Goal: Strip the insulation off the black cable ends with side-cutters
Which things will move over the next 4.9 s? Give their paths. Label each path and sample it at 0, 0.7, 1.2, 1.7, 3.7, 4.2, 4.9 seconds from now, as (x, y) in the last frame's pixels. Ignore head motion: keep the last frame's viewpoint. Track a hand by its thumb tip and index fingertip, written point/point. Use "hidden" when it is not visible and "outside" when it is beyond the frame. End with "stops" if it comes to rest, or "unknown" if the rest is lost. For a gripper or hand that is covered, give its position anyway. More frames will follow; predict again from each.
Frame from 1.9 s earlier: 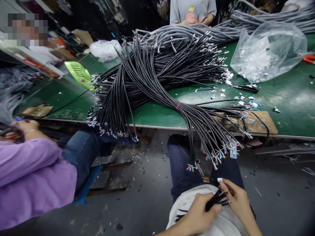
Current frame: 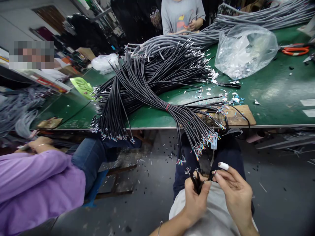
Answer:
small bunch of black cables: (197, 184) (195, 174) (200, 173) (204, 172) hidden (193, 174) (202, 162)
black cable bundle with red band: (167, 107) (167, 107) (167, 107) (167, 107) (155, 109) (144, 111) (144, 111)
left hand: (208, 182)/(205, 186) (206, 172)/(203, 180) (208, 168)/(207, 167) (214, 173)/(219, 173) unknown
right hand: (216, 176)/(220, 167) (215, 171)/(215, 156) (217, 167)/(217, 157) (218, 165)/(216, 156) (163, 115)/(162, 111) (179, 104)/(181, 106) (215, 131)/(206, 137)

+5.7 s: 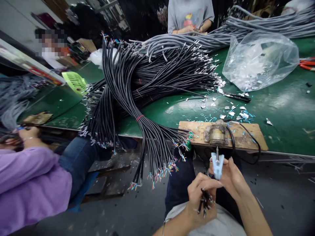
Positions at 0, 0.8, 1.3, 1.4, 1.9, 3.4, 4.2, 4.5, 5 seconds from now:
small bunch of black cables: (204, 199) (196, 192) (203, 195) (206, 197) (203, 191) (197, 189) (193, 186) (196, 184) (195, 189)
left hand: (215, 190)/(221, 187) (212, 195)/(211, 199) (215, 208)/(219, 221) (220, 210)/(215, 221) (211, 188)/(213, 194) (212, 187)/(214, 194) (210, 184)/(211, 185) (213, 183)/(214, 185) (213, 187)/(215, 187)
right hand: (227, 158)/(213, 161) (222, 190)/(220, 181) (222, 194)/(221, 187) (221, 195)/(219, 186) (225, 191)/(229, 185) (220, 189)/(225, 184) (219, 157)/(211, 164) (220, 158)/(212, 164) (228, 170)/(223, 168)

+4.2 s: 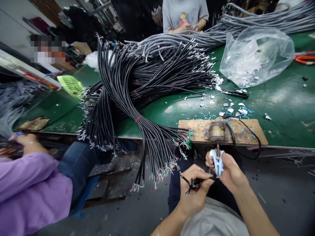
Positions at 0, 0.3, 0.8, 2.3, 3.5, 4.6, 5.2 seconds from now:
small bunch of black cables: (196, 184) (198, 182) (197, 187) (204, 188) (197, 180) (202, 185) (199, 189)
left hand: (213, 181)/(214, 182) (216, 180)/(216, 182) (215, 183)/(217, 184) (218, 188)/(216, 202) (220, 181)/(220, 179) (210, 186)/(210, 188) (213, 188)/(213, 190)
right hand: (220, 154)/(212, 161) (221, 155)/(213, 161) (230, 166)/(224, 165) (218, 183)/(223, 178) (222, 154)/(211, 156) (215, 185)/(217, 190) (221, 186)/(222, 175)

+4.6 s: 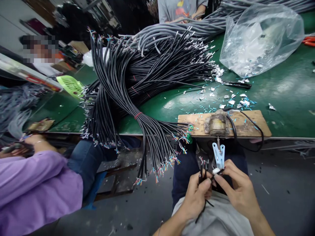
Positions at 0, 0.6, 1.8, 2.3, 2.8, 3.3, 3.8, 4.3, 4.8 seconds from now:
small bunch of black cables: (203, 178) (200, 182) (198, 178) (196, 178) (199, 177) (198, 182) (203, 182) (207, 181) (197, 181)
left hand: (211, 179)/(212, 181) (214, 180)/(214, 183) (220, 180)/(220, 180) (212, 174)/(214, 173) (216, 173)/(218, 174) (217, 182)/(218, 183) (215, 182)/(222, 185) (217, 182)/(220, 186) (210, 177)/(211, 182)
right hand: (216, 178)/(218, 183) (222, 179)/(223, 168) (223, 161)/(220, 166) (225, 145)/(210, 150) (225, 144)/(211, 152) (222, 165)/(218, 169) (213, 180)/(212, 175) (214, 179)/(214, 174) (218, 177)/(219, 168)

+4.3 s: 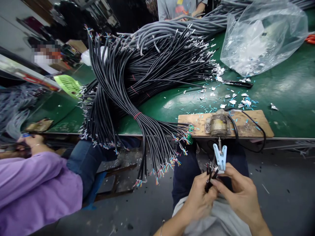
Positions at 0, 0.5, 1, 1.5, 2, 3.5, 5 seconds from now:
small bunch of black cables: (209, 182) (198, 182) (199, 183) (198, 182) (198, 182) (199, 183) (204, 181)
left hand: (218, 183)/(222, 187) (211, 178)/(212, 184) (211, 177)/(211, 185) (211, 176)/(212, 184) (211, 176)/(210, 186) (219, 181)/(219, 180) (215, 184)/(219, 183)
right hand: (215, 181)/(215, 175) (219, 178)/(221, 169) (218, 178)/(221, 164) (224, 176)/(228, 162) (227, 173)/(224, 164) (226, 148)/(214, 151) (214, 177)/(217, 183)

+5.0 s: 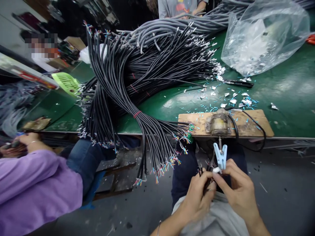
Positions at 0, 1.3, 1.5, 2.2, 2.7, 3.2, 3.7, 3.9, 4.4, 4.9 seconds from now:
small bunch of black cables: (204, 180) (203, 175) (202, 173) (202, 179) (200, 183) (201, 183) (202, 184) (200, 180) (201, 175) (207, 174)
left hand: (215, 183)/(218, 182) (216, 175)/(217, 176) (215, 172)/(217, 174) (209, 175)/(218, 175) (212, 180)/(213, 184) (214, 182)/(210, 184) (221, 183)/(219, 185) (217, 178)/(216, 181) (217, 173)/(217, 177) (212, 178)/(222, 177)
right hand: (214, 176)/(217, 181) (226, 146)/(214, 153) (227, 146)/(214, 154) (218, 184)/(221, 179) (217, 178)/(216, 176) (219, 178)/(220, 179) (226, 158)/(222, 165) (225, 146)/(215, 151) (229, 144)/(212, 151) (216, 179)/(219, 176)

